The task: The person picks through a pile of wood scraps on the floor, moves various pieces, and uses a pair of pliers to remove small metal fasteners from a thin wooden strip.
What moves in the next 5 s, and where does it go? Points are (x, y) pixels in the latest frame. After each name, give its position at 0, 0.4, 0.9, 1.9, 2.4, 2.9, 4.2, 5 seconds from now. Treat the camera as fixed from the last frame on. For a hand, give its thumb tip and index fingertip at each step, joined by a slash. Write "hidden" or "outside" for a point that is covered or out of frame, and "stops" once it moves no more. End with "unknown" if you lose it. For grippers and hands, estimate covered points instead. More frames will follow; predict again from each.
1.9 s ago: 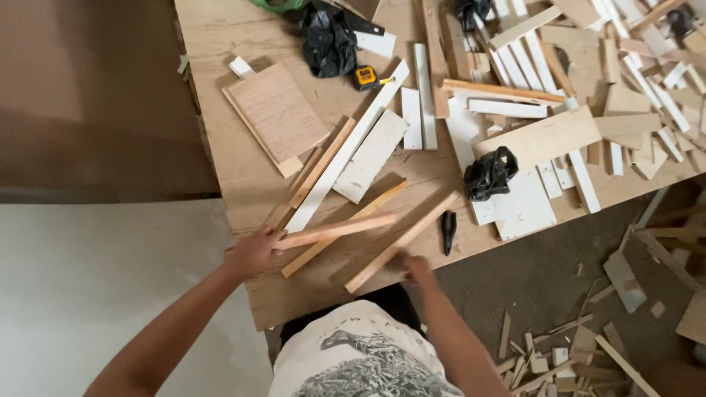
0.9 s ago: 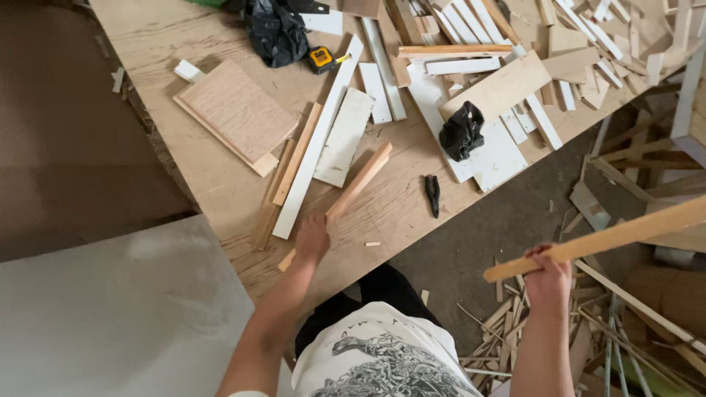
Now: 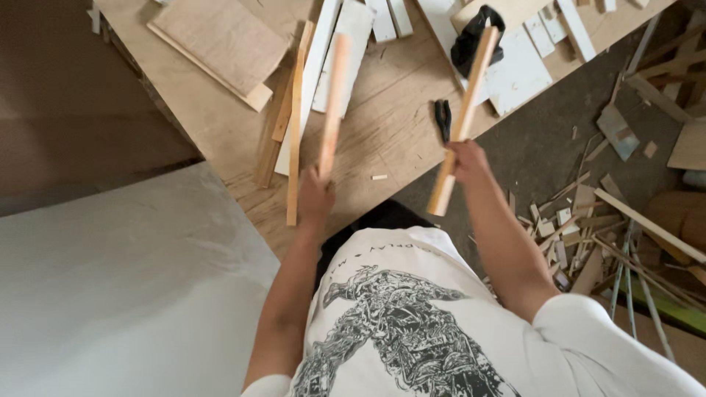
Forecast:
pinkish wooden strip: (332, 110) (369, 129) (351, 114) (334, 176) (367, 145) (343, 159) (376, 105) (376, 105)
thin orange-grained wooden strip: (298, 121) (298, 121) (298, 121) (298, 121) (298, 121) (298, 121) (183, 250) (160, 247)
thick pale wooden strip: (463, 121) (400, 155) (454, 94) (408, 123) (435, 105) (448, 57) (257, 171) (251, 183)
left hand: (328, 182)/(319, 166) (361, 184)/(348, 166) (355, 176)/(346, 160) (349, 182)/(346, 175) (357, 181)/(348, 170) (332, 211)/(323, 201) (236, 234)/(225, 227) (242, 218)/(225, 204)
right hand: (449, 144)/(450, 144) (386, 179)/(392, 183) (423, 164)/(421, 152) (402, 153)/(397, 148) (408, 147)/(404, 141) (441, 130)/(441, 113) (255, 200)/(248, 195) (250, 206)/(243, 201)

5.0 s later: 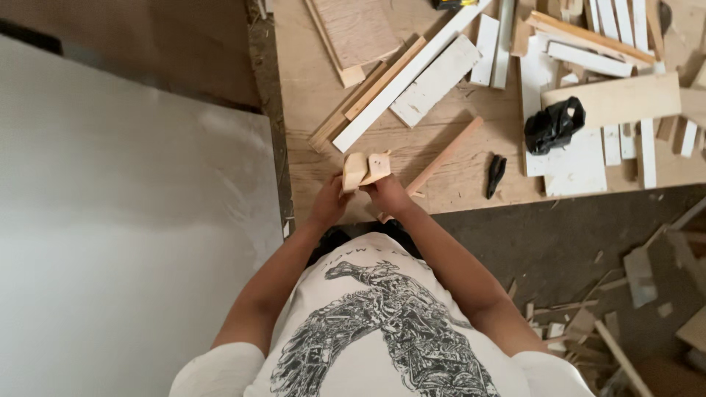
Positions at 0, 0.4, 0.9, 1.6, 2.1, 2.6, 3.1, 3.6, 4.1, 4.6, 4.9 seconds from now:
pinkish wooden strip: (435, 167) (435, 167) (435, 167) (435, 167) (435, 167) (435, 167) (435, 167) (375, 185) (459, 158) (527, 223) (492, 231)
thin orange-grained wooden strip: (353, 172) (383, 193) (388, 211) (398, 199) (465, 212) (406, 202) (490, 236) (442, 197) (484, 201) (514, 204) (514, 204)
thick pale wooden strip: (377, 169) (391, 195) (387, 215) (405, 209) (443, 231) (396, 221) (448, 240) (422, 227) (457, 165) (511, 146) (463, 125)
left hand: (354, 194)/(349, 175) (392, 204)/(390, 186) (398, 218)/(396, 205) (409, 224)/(409, 203) (439, 235)/(443, 222) (393, 213)/(392, 204) (463, 251)/(451, 237) (429, 220)/(414, 209) (457, 185)/(439, 178) (513, 166)/(497, 149) (457, 148)/(459, 126)
right hand: (366, 187)/(362, 179) (391, 202)/(387, 178) (451, 210)/(451, 211) (625, 230)/(618, 226) (492, 230)/(493, 220) (522, 231)/(524, 229) (465, 232)/(452, 230) (426, 182)/(462, 163) (512, 169)/(523, 158) (575, 223)/(584, 205) (547, 230)/(552, 212)

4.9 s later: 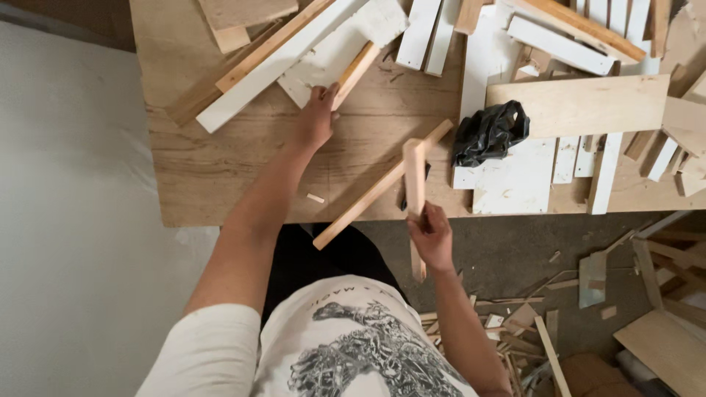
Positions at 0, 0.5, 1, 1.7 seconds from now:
pinkish wooden strip: (416, 204) (390, 198) (313, 169) (332, 174)
thin orange-grained wooden strip: (383, 184) (383, 184) (383, 184) (395, 201)
thick pale wooden strip: (346, 84) (310, 126) (301, 119) (296, 142)
left hand: (334, 113)/(335, 84) (305, 168)/(292, 142) (248, 174)/(236, 165) (344, 254)/(343, 231)
right hand: (411, 222)/(420, 201) (385, 205)/(395, 187) (330, 197)/(335, 166) (347, 202)/(353, 187)

